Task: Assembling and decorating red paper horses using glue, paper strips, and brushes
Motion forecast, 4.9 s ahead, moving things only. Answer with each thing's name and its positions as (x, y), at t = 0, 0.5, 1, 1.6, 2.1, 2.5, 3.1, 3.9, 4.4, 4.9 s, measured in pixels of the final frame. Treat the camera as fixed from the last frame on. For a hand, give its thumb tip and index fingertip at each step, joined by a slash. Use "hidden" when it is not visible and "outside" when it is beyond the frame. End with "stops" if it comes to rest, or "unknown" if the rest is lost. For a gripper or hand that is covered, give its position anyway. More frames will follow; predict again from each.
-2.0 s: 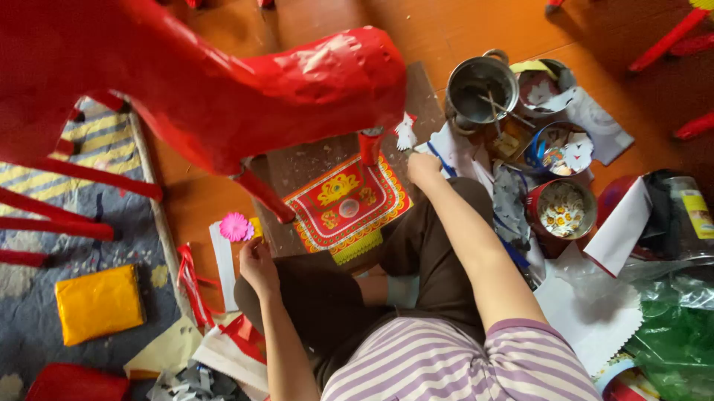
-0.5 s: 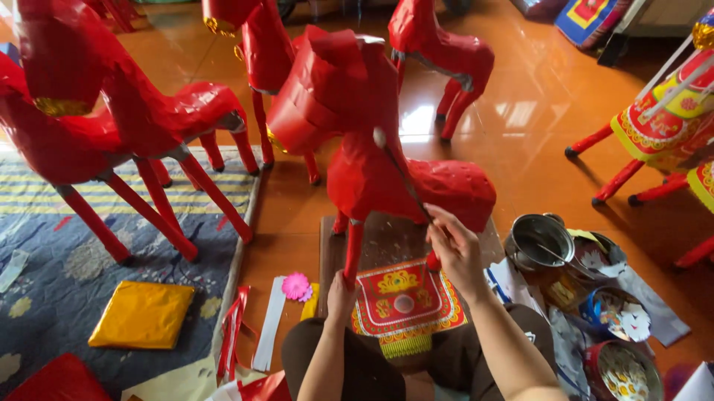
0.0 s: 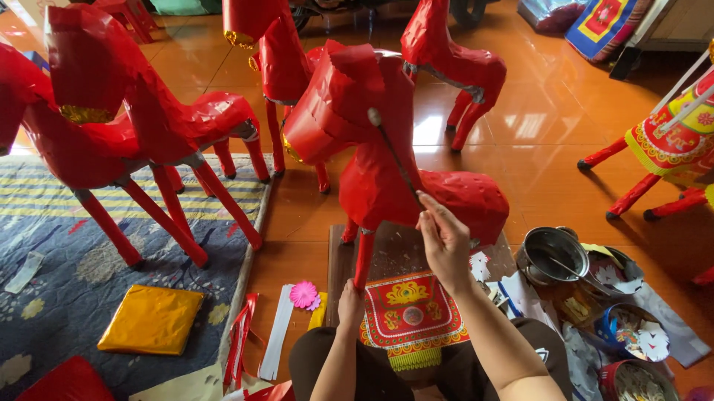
thin wooden glue brush: (398, 163) (415, 186) (456, 247) (428, 271) (422, 262) (419, 254) (508, 241) (490, 248) (541, 255) (540, 265)
left hand: (364, 291)/(357, 283) (362, 286)/(355, 282) (365, 288)/(357, 284) (365, 288)/(358, 284) (365, 288)/(358, 285) (365, 288)/(356, 283) (366, 285)/(358, 283) (366, 287)/(358, 284) (367, 285)/(361, 280) (365, 298)/(355, 298)
right hand: (423, 213)/(418, 192) (435, 228)/(430, 213) (453, 275)/(453, 271) (433, 273)/(432, 268) (427, 268)/(417, 263) (417, 267)/(414, 262) (501, 262)/(497, 259) (485, 270)/(478, 270) (552, 273)/(551, 272) (560, 287)/(556, 277)

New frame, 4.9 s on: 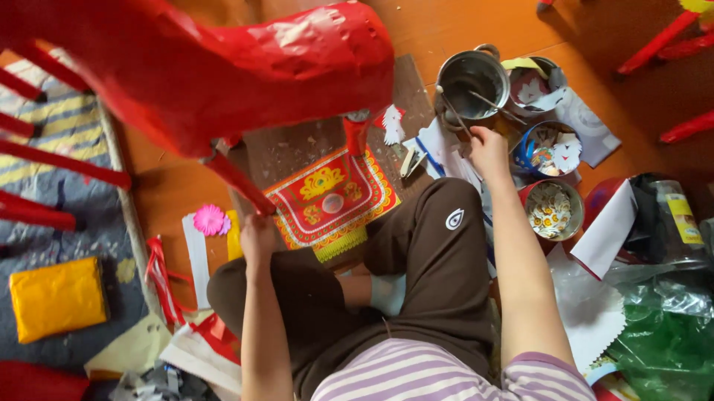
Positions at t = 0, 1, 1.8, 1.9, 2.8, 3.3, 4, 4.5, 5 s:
thin wooden glue brush: (455, 114) (366, 231) (345, 189) (327, 181) hidden hidden hidden hidden hidden
bundle of white paper strips: (199, 261) (199, 261) (199, 261) (199, 261) (199, 261) (199, 261) (199, 261) (203, 284) (204, 290)
left hand: (270, 216)/(261, 219) (342, 246)/(329, 232) (335, 249)/(324, 237) (333, 248)/(323, 237) (196, 285)/(189, 280) (170, 338)/(176, 337) (225, 209)/(222, 201) (200, 233)/(198, 227) (203, 236)/(192, 230)
right hand: (474, 138)/(470, 127) (380, 249)/(369, 243) (354, 214)/(351, 210) (334, 209)/(333, 207) (340, 258)/(343, 255) (332, 266)/(339, 263) (329, 254)/(343, 266) stops

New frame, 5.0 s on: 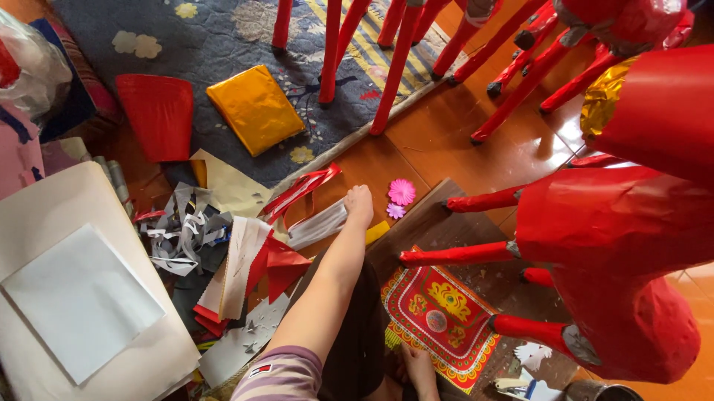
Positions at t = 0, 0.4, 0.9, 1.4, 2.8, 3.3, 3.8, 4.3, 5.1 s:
long white paper strip: hidden hidden (322, 224) (316, 195) (630, 202) (631, 204) (597, 236) stops
bundle of white paper strips: (318, 225) (316, 227) (313, 238) (366, 215) stops
left hand: (363, 203)/(365, 192) (364, 199)/(365, 198) (359, 195)/(364, 189) (349, 188)/(354, 178) outside outside outside unknown
right hand: (401, 342)/(403, 365) (400, 342)/(400, 364) (400, 345)/(408, 367) (403, 342)/(402, 355) (410, 342)/(420, 366) (409, 344)/(422, 365) (409, 343)/(411, 353) outside outside

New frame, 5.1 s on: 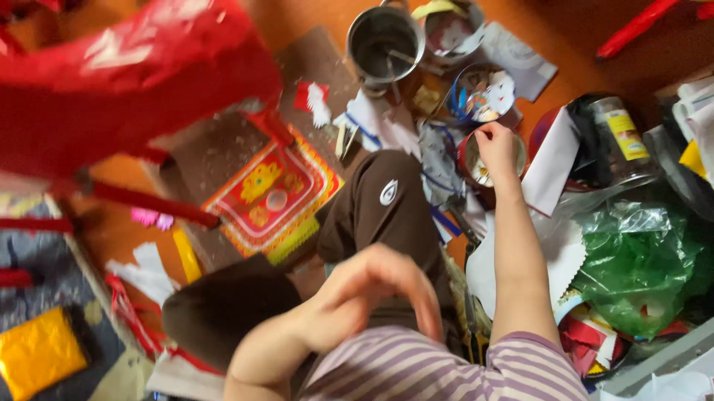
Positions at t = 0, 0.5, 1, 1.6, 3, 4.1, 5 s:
colorful feathered paper eye cutout: hidden (502, 90) (496, 87) (489, 84) (267, 127) outside outside
left hand: (358, 309)/(423, 314) (410, 224)/(415, 222) (405, 223)/(410, 222) (408, 223)/(415, 223) (300, 195)/(295, 188) outside outside
right hand: (479, 132)/(478, 133) (461, 98)/(479, 98) (473, 98)/(478, 101) (489, 82)/(490, 84) (282, 115)/(263, 88) outside outside

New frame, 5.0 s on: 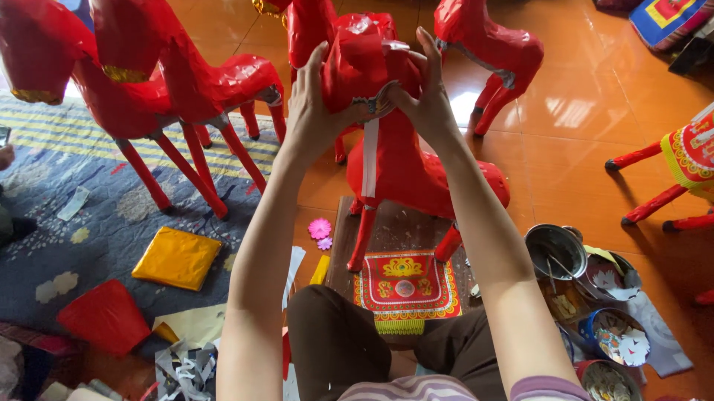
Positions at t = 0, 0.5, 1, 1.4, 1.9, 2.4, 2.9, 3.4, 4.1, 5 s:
elongated gray paper cutout: hidden hidden hidden hidden hidden (555, 338) (560, 338) (565, 300) (407, 288) (411, 288)
left hand: (366, 107)/(324, 43) (262, 165)/(245, 148) (251, 366)/(248, 361) (262, 345)/(258, 336) (342, 277)/(342, 276) (342, 270)/(340, 271) (342, 272)/(341, 273) (389, 289)/(390, 278) (402, 280)/(404, 281) (415, 283)/(414, 263)
right hand: (392, 89)/(422, 32) (446, 168)/(455, 148) (420, 299)/(422, 296) (424, 291)/(428, 290) (562, 326)/(566, 327) (561, 344)/(564, 348) (572, 355)/(571, 346) (572, 297)/(569, 292) (413, 299)/(412, 283) (413, 296)/(420, 289)

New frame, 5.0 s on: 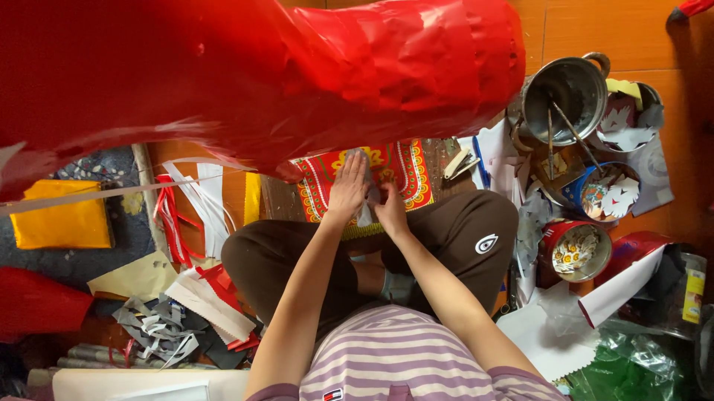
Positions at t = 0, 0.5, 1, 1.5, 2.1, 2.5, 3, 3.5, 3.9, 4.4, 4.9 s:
elongated gray paper cutout: (366, 189) (366, 197) (358, 186) (357, 194) (353, 191) (350, 194) (348, 198) (353, 189) (351, 191) (344, 198) (345, 205)
left hand: (370, 182)/(366, 157) (365, 179)/(362, 155) (353, 229)/(355, 221) (258, 232)/(260, 222) (252, 230)/(256, 235) (256, 228)/(260, 230) (257, 233)/(259, 233) (262, 225)/(261, 222) (261, 226)/(263, 224) (260, 232)/(262, 239) (261, 233)/(265, 235)
right hand: (369, 199)/(376, 187) (364, 224)/(368, 227) (364, 230)/(358, 215) (349, 240)/(352, 236) (334, 228)/(329, 225) (331, 231)/(330, 227) (322, 231)/(320, 229) (339, 227)/(340, 226) (341, 230)/(344, 229) (334, 221)/(337, 224) (329, 204)/(323, 199)

